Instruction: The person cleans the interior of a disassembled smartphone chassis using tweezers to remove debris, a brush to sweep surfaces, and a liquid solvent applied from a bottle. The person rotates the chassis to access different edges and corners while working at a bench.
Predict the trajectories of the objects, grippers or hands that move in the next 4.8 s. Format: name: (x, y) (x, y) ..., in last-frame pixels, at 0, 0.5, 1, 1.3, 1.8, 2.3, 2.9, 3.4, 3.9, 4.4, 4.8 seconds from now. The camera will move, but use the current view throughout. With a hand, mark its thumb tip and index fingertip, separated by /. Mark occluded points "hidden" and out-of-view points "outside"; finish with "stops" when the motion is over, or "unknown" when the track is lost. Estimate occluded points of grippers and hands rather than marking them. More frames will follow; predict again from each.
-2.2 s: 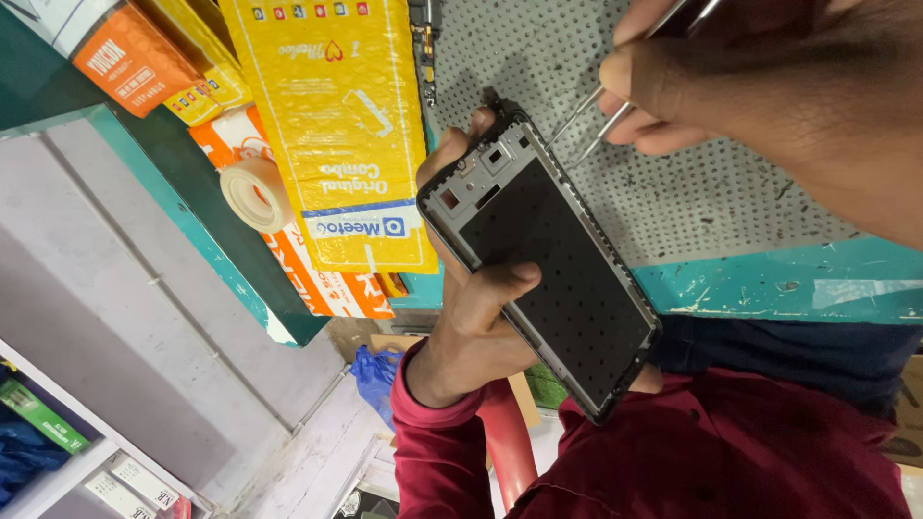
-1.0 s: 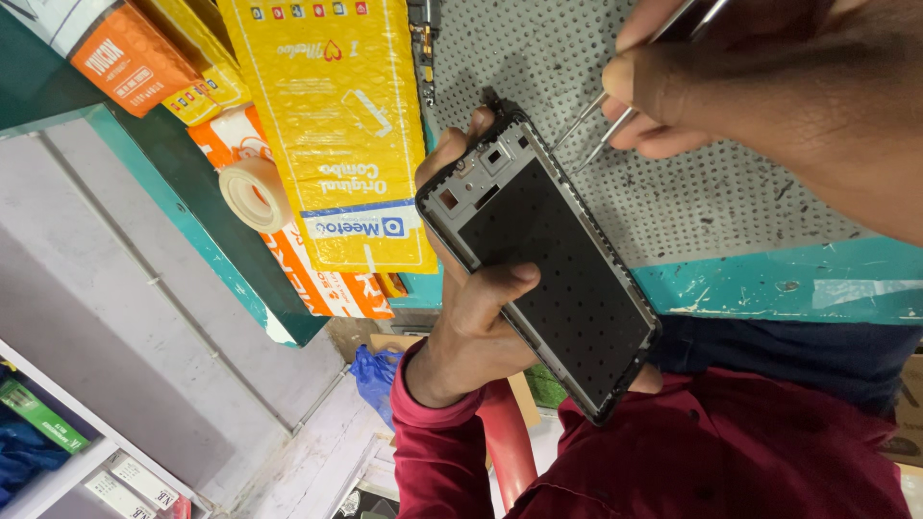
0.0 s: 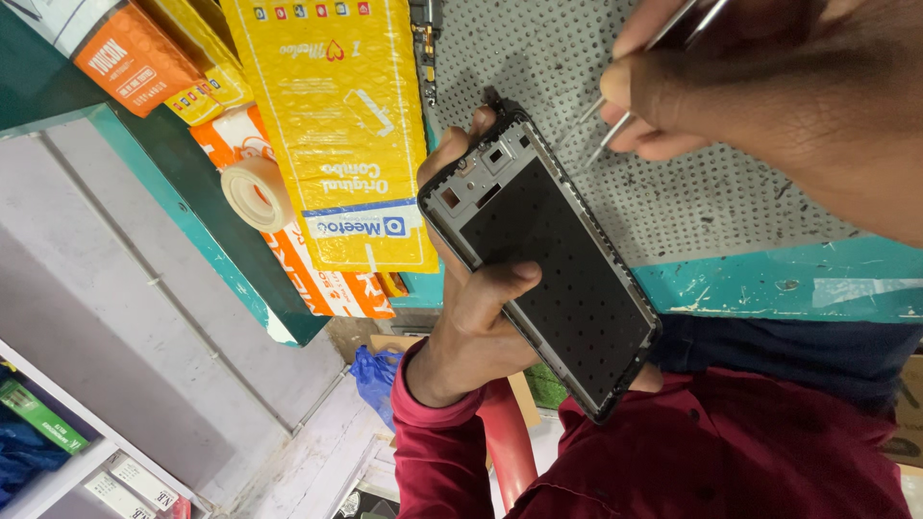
left hand: (616, 289)/(532, 261) (614, 289)/(524, 266) (614, 304)/(528, 261) (616, 328)/(524, 274) (623, 301)/(531, 263) (634, 336)/(526, 271) (613, 290)/(523, 270) (642, 371)/(528, 276) (636, 371)/(520, 279) (616, 316)/(539, 268) (619, 315)/(537, 266)
right hand: (644, 119)/(602, 66) (663, 80)/(644, 66) (662, 95)/(629, 65) (669, 128)/(616, 78) (621, 97)/(585, 64) (651, 110)/(622, 71) (658, 128)/(618, 115) (650, 81)/(626, 66) (658, 77)/(643, 64) (628, 144)/(576, 85) (641, 152)/(598, 98)

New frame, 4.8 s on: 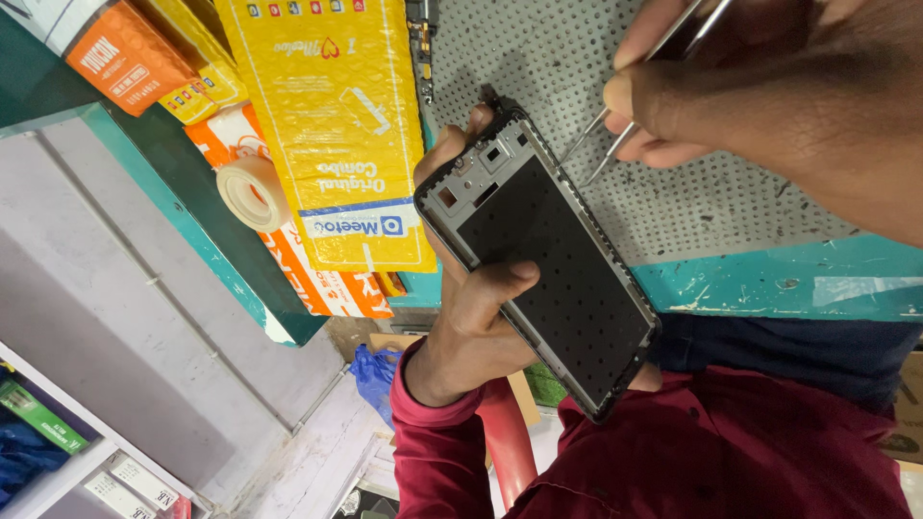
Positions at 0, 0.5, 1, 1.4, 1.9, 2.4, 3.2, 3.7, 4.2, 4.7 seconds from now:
black smartphone chassis: (538, 265) (539, 264) (534, 264) (535, 264) (535, 265) (539, 266) (534, 264) (508, 293) (496, 300) (509, 286)
metal tweezers: (660, 71) (667, 71) (647, 55) (654, 60) (658, 68) (670, 72) (661, 34) outside outside outside
left hand: (616, 311)/(533, 262) (621, 309)/(533, 262) (635, 337)/(524, 266) (613, 318)/(528, 266) (613, 309)/(525, 265) (621, 319)/(544, 259) (625, 317)/(525, 261) (629, 385)/(479, 282) (629, 386)/(458, 293) (621, 375)/(468, 285)
right hand: (638, 145)/(595, 90) (644, 95)/(608, 61) (675, 79)/(654, 66) (668, 93)/(639, 56) (663, 79)/(659, 71) (629, 154)/(587, 106) (675, 25)/(642, 16) (674, 5)/outside outside (605, 3)/outside

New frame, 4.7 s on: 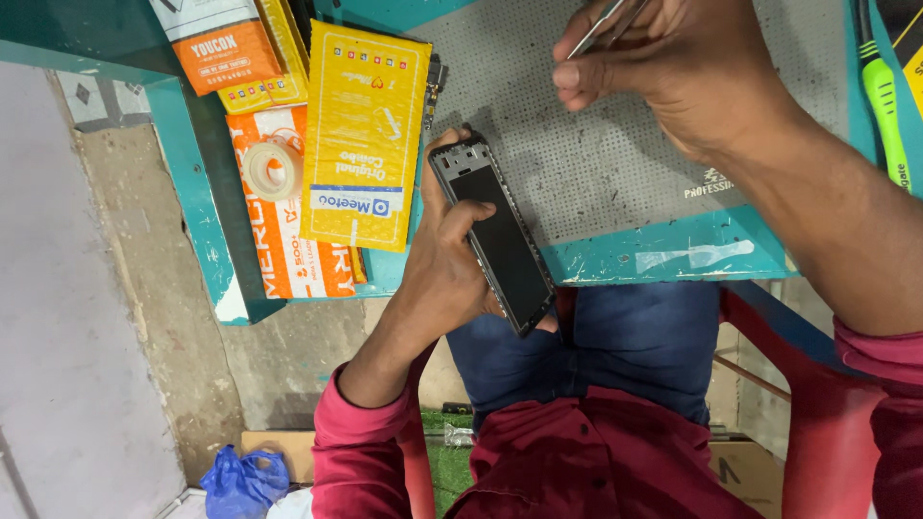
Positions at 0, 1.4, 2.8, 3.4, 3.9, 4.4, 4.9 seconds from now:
black smartphone chassis: (493, 232) (502, 235) (495, 208) (516, 228) (516, 225) (504, 230) (502, 218)
metal tweezers: (613, 20) outside outside outside outside outside (608, 56)
left hand: (552, 328)/(480, 205) (545, 299)/(488, 197) (567, 296)/(473, 171) (568, 322)/(505, 190) (566, 324)/(508, 186) (552, 322)/(500, 192) (558, 318)/(503, 183)
right hand: (570, 72)/(572, 51) (529, 219)/(548, 177) (598, 436)/(630, 394) outside outside (584, 54)/outside (581, 72)/(576, 63)

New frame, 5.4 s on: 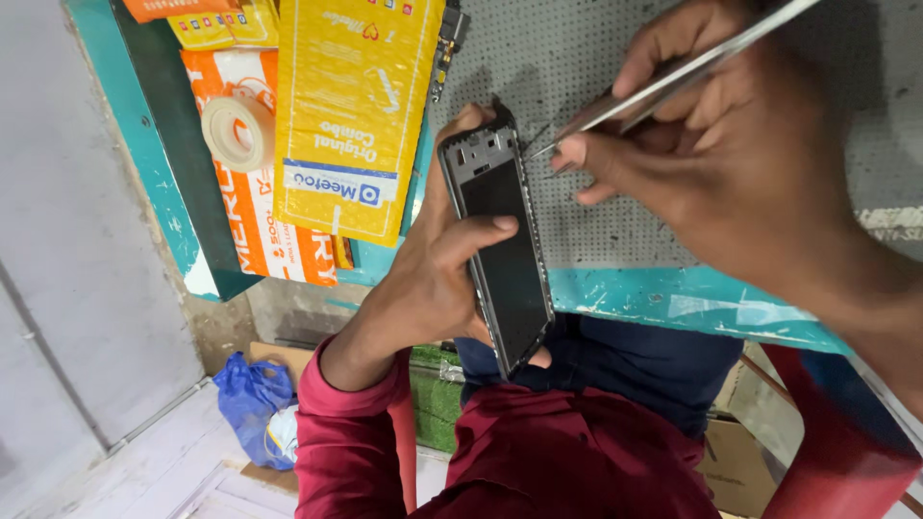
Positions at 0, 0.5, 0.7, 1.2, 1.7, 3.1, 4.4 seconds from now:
metal tweezers: (671, 79) (670, 81) (664, 83) (652, 91) (658, 84) (652, 90) (663, 114)
left hand: (546, 358)/(510, 220) (544, 362)/(494, 189) (545, 364)/(495, 187) (544, 361)/(498, 188) (545, 359)/(496, 185) (535, 361)/(487, 190) (544, 355)/(485, 197)
right hand: (585, 138)/(633, 88) (580, 129)/(623, 86) (573, 132)/(618, 86) (581, 146)/(616, 110) (597, 120)/(630, 66) (670, 63)/(632, 56) (594, 163)/(593, 113)

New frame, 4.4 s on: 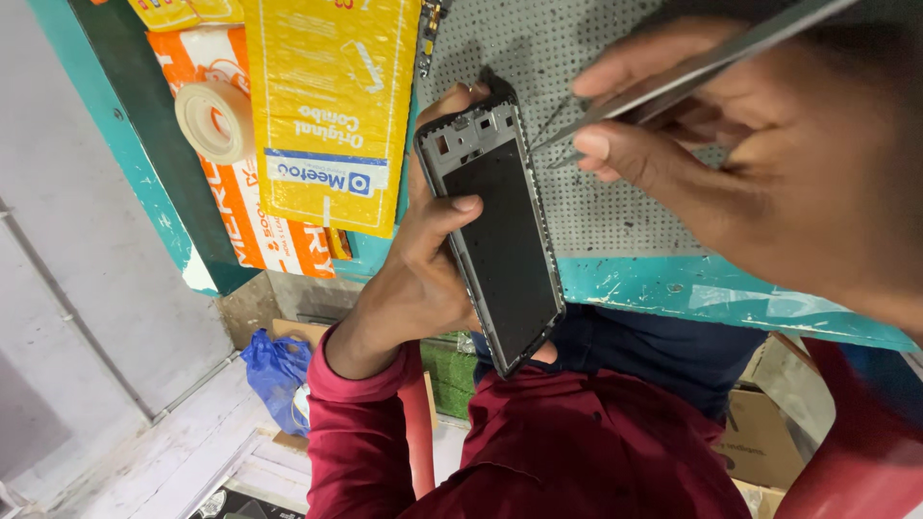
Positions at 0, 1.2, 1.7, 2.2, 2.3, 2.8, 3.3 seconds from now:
metal tweezers: (689, 79) (709, 177) (709, 170) (716, 171) (716, 166) (718, 174) (715, 162)
right hand: (603, 147)/(602, 87) (654, 211)/(608, 175) (630, 193)/(594, 169) (617, 184)/(588, 162) (617, 190)/(589, 162) (622, 195)/(588, 170) (618, 183)/(592, 157)

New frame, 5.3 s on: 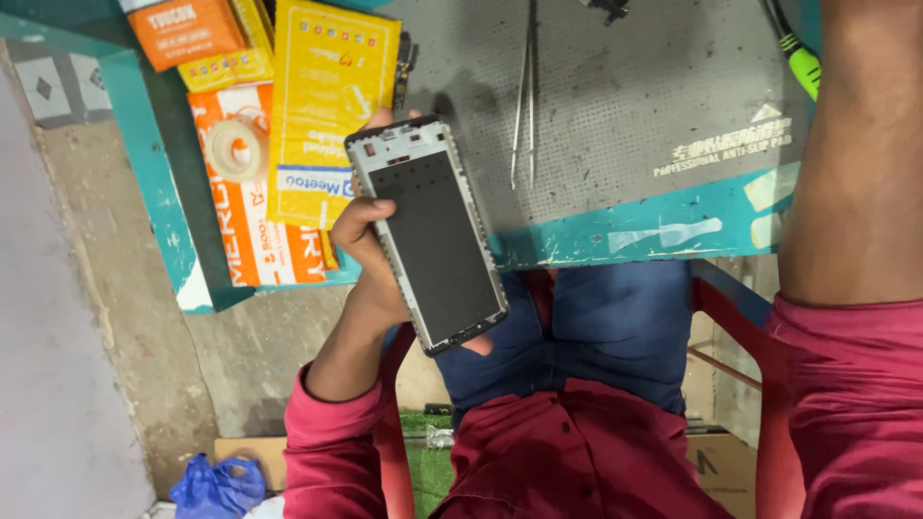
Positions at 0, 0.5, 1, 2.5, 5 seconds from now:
black smartphone chassis: (427, 235) (412, 245) (424, 244) (424, 244) (457, 204)
dark solvent bottle: hidden (543, 62) (532, 69) (520, 78) hidden
left hand: (495, 331)/(385, 201) (474, 355)/(364, 225) (477, 353)/(380, 228) (479, 348)/(383, 229) (526, 306)/(435, 184)

